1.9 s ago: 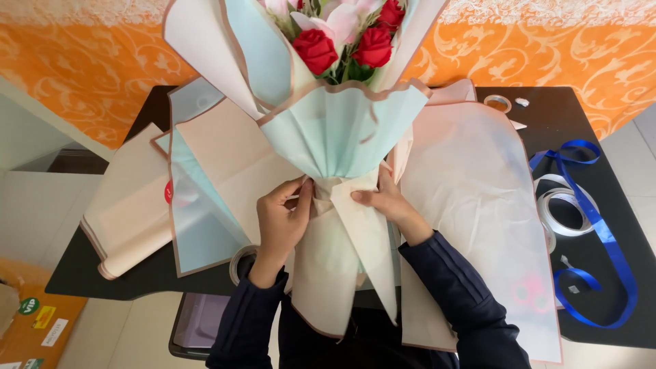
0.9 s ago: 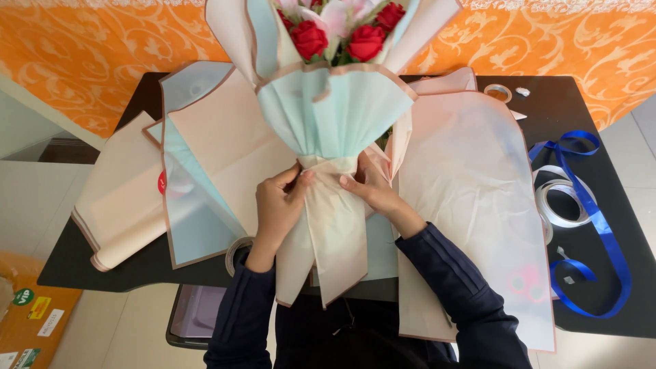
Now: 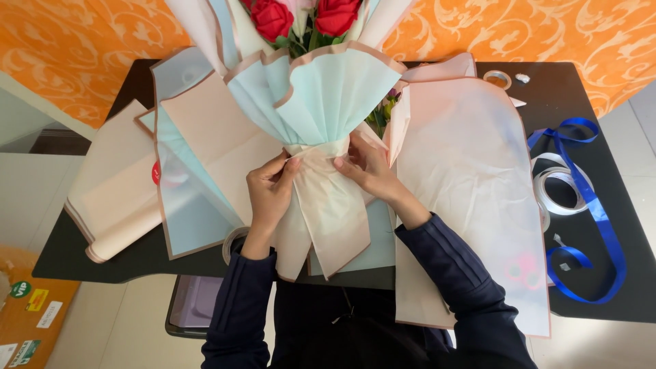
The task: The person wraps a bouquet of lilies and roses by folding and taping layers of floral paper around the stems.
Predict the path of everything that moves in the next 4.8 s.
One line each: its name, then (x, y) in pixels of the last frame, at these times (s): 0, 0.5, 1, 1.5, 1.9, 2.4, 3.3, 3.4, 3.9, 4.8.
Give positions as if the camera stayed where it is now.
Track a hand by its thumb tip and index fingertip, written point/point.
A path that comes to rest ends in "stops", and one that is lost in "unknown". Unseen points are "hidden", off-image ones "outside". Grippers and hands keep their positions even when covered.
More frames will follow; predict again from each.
wrapped bouquet of lilies and roses: (311, 105) (321, 104) (317, 94) (313, 108) (306, 131) (301, 151) (298, 152) (299, 152) (297, 151) (322, 44)
left hand: (292, 163)/(289, 152) (298, 161)/(295, 147) (298, 156)/(292, 143) (301, 156)/(295, 150) (300, 172)/(293, 171) (302, 190)/(295, 191) (298, 194)/(293, 192) (297, 194)/(293, 192) (293, 196)/(287, 194) (315, 109)/(305, 100)
right hand: (334, 161)/(335, 136) (337, 158)/(340, 127) (334, 160)/(337, 128) (333, 158)/(327, 144) (324, 169)/(324, 168) (327, 193)/(314, 188) (322, 201)/(293, 186) (322, 201)/(294, 188) (331, 192)/(333, 176) (353, 107)/(352, 73)

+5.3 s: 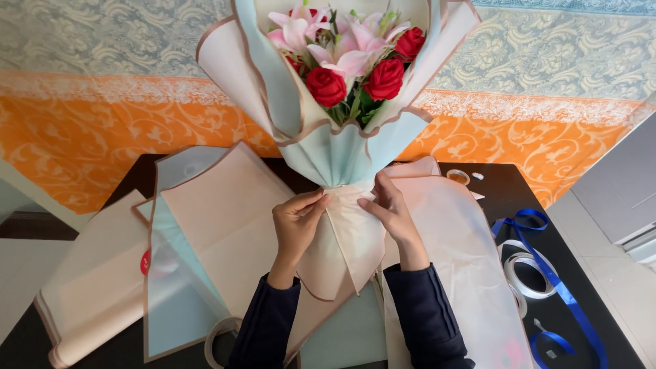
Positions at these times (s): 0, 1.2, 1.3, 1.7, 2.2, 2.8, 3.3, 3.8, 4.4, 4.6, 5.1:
wrapped bouquet of lilies and roses: (343, 144) (269, 203) (267, 219) (286, 246) (292, 242) (297, 239) (293, 243) (290, 242) (290, 245) (290, 245) (308, 225)
left hand: (329, 197)/(323, 190) (259, 249)/(257, 248) (259, 264)/(257, 264) (280, 289)/(266, 280) (288, 293)/(306, 271) (305, 291)/(304, 270) (291, 296)/(298, 276) (295, 290)/(287, 280) (290, 289)/(274, 289) (286, 291)/(274, 291) (299, 274)/(289, 276)
right hand: (362, 201)/(369, 165) (310, 267)/(309, 237) (316, 290)/(315, 263) (317, 312)/(304, 288) outside/(344, 331) outside/(369, 361) outside (308, 273)/(316, 267) (299, 273)/(316, 263) (297, 270)/(315, 260) (318, 259)/(335, 244)

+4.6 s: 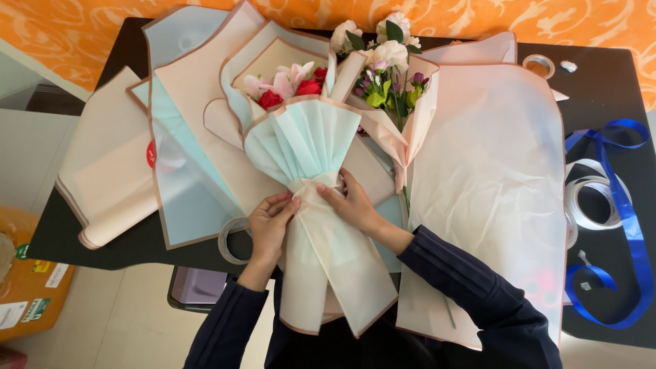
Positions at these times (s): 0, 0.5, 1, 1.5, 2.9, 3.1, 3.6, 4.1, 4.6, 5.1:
wrapped bouquet of lilies and roses: (305, 149) (327, 127) (419, 147) (468, 164) (489, 187) (491, 191) (486, 193) stops
narrow clear tape roll: (570, 230) (570, 230) (570, 230) (570, 230) outside (594, 236) (474, 266) (474, 267) (471, 265) (510, 254)
left hand: (299, 199)/(288, 196) (314, 185)/(302, 186) (386, 209)/(374, 212) (423, 213)/(410, 216) (449, 225)/(441, 214) (449, 229)/(447, 229) (447, 235)/(452, 239) (445, 235)/(450, 237) (442, 237)/(451, 234) (436, 236)/(448, 237)
right hand: (311, 182)/(335, 168) (336, 173)/(359, 152) (422, 202)/(442, 174) (468, 236)/(488, 201) outside (628, 244)/(640, 243) (490, 247)/(488, 238) (489, 248)/(487, 238) (485, 246)/(484, 235) (510, 270)/(516, 259)

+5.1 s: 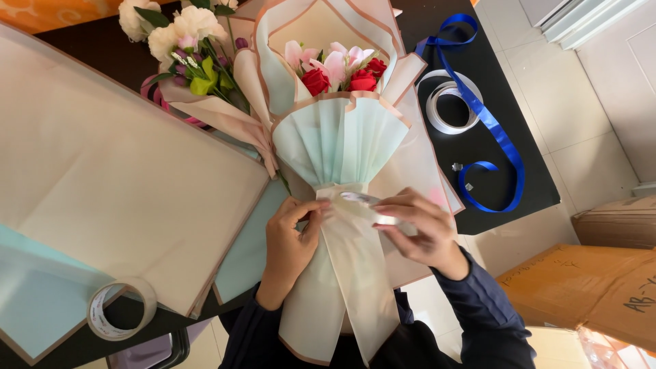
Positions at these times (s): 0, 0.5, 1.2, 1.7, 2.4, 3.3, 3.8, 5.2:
narrow clear tape roll: (367, 209) (366, 215) (381, 223) (369, 208) (366, 222) (357, 229) (349, 231) (351, 218)
left hand: (312, 210)/(325, 206) (312, 210)/(325, 204) (312, 210)/(326, 203) (310, 209)/(327, 201) (310, 210)/(327, 202) (312, 209)/(325, 204) (312, 210)/(325, 203) (337, 222)/(328, 209)
right hand: (374, 223)/(374, 211) (370, 237)/(364, 223) (382, 244)/(385, 248) (376, 242)/(350, 211) (370, 244)/(358, 220) (362, 202)/(354, 197) (348, 202)/(338, 199) (362, 228)/(375, 222)

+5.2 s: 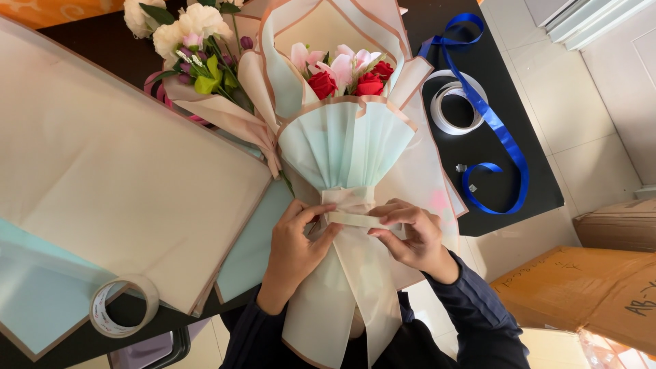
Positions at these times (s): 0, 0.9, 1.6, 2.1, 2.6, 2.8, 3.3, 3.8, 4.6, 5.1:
right hand: (368, 229)/(381, 223) (380, 230)/(393, 227) (364, 243)/(377, 232) (374, 232)/(371, 239) (374, 227)/(364, 235) (377, 230)/(366, 236) (384, 223)/(367, 233) (385, 222)/(360, 226) (384, 224)/(368, 228) (377, 220)/(364, 220)

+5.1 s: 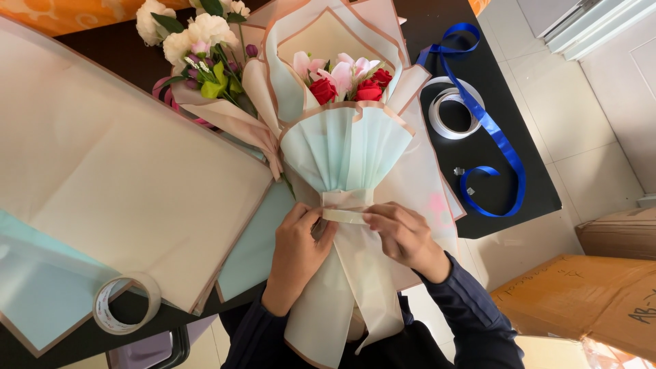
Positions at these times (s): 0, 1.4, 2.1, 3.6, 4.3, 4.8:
narrow clear tape roll: (350, 216) (358, 223) (360, 224) hidden hidden (371, 231)
left hand: (332, 219)/(325, 215) (330, 225)/(334, 218) (329, 220)/(333, 220) (330, 220)/(330, 219) (327, 221)/(319, 211) (323, 218)/(301, 214)
right hand: (375, 218)/(361, 217) (332, 245)/(336, 214) (337, 274)/(337, 217) (352, 208)/(360, 216) (354, 212)/(360, 218) (335, 219)/(341, 226)

